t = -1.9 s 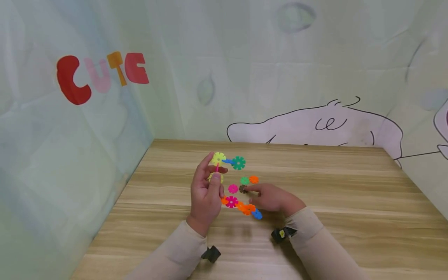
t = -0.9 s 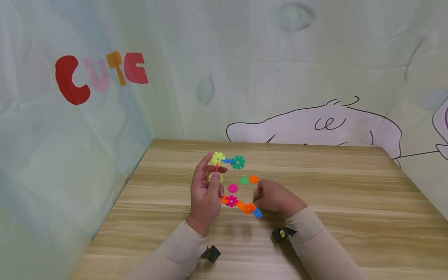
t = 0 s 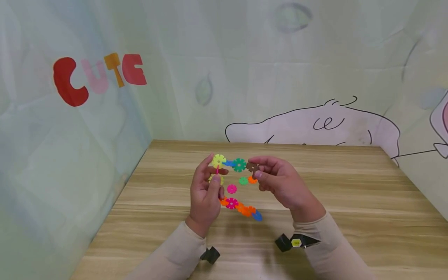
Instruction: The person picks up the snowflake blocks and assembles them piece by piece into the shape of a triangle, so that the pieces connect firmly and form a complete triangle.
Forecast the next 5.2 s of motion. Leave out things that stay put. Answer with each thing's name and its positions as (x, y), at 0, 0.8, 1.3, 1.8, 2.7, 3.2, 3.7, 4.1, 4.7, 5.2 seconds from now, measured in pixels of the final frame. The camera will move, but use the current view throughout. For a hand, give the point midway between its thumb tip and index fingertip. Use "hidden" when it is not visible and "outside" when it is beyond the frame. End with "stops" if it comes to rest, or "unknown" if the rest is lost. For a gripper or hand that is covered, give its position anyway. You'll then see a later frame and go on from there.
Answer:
pink snowflake block: (232, 189) (232, 189) (232, 189) (232, 189) (251, 194) (256, 200) (258, 170) (260, 165) (258, 168) (258, 168)
right hand: (242, 168) (242, 172) (241, 168) (228, 187) (244, 190) (248, 201) (248, 172) (251, 166) (248, 168) (247, 170)

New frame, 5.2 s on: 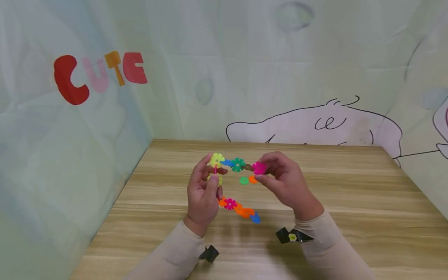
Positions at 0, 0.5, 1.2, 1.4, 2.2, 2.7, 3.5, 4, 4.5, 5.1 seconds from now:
pink snowflake block: (259, 168) (257, 168) (256, 165) (256, 165) (255, 164) (252, 162) (255, 165) (253, 163) stops
orange snowflake block: (253, 180) (253, 180) (253, 180) (253, 179) (261, 195) (261, 171) (266, 166) (264, 164) stops
light green snowflake block: (244, 180) (244, 180) (244, 180) (244, 180) (244, 180) (244, 180) (244, 180) (244, 180) (244, 180) (253, 193)
right hand: (248, 170) (247, 169) (245, 185) (245, 188) (253, 196) (251, 171) (254, 167) (253, 163) (239, 182) (246, 189)

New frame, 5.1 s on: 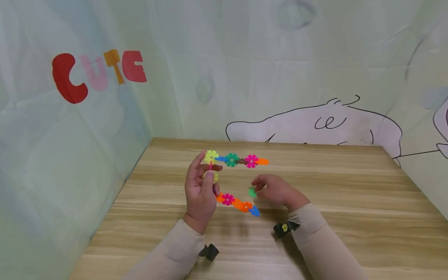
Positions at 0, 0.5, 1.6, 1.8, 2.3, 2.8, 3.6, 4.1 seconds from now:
light green snowflake block: (253, 193) (257, 198) (271, 159) (272, 159) (272, 160) (270, 160) (273, 159) (277, 164)
right hand: (246, 188) (250, 199) (263, 157) (263, 157) (264, 158) (261, 158) (262, 156) (256, 164)

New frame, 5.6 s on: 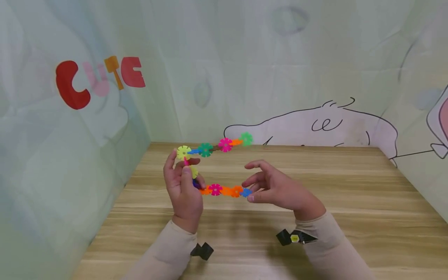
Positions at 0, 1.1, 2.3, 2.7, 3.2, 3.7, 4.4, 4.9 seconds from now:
multicolored snowflake block chain: (210, 170) (227, 171) (231, 172) (231, 173) (229, 173) (229, 174) (223, 174) (222, 174)
brown snowflake block: (215, 148) (237, 159) (239, 158) (240, 159) (236, 158) (237, 158) (231, 160) (230, 162)
pink snowflake block: (225, 145) (248, 158) (250, 158) (250, 157) (247, 158) (247, 158) (242, 160) (241, 162)
orange snowflake block: (237, 142) (258, 158) (260, 156) (261, 157) (258, 157) (258, 158) (252, 161) (252, 162)
light green snowflake block: (246, 139) (268, 158) (270, 155) (271, 156) (268, 156) (267, 157) (262, 160) (261, 161)
left hand: (176, 157) (195, 160) (198, 164) (199, 165) (196, 165) (196, 165) (189, 165) (188, 165)
right hand: (238, 180) (251, 156) (254, 153) (254, 153) (252, 153) (250, 156) (245, 159) (244, 160)

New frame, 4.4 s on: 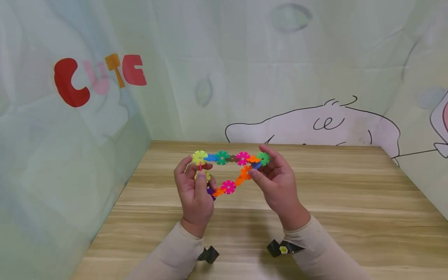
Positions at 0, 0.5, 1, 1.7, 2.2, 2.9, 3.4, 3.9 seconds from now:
pink snowflake block: (243, 159) (242, 160) (243, 160) (241, 161) (235, 165) (241, 163) (240, 163) (245, 158)
orange snowflake block: (253, 159) (253, 161) (254, 161) (252, 162) (246, 167) (252, 164) (251, 165) (256, 159)
light green snowflake block: (263, 159) (262, 159) (263, 160) (261, 162) (255, 167) (262, 165) (261, 166) (265, 159)
right hand: (246, 157) (245, 159) (245, 159) (243, 161) (239, 165) (244, 163) (243, 164) (249, 156)

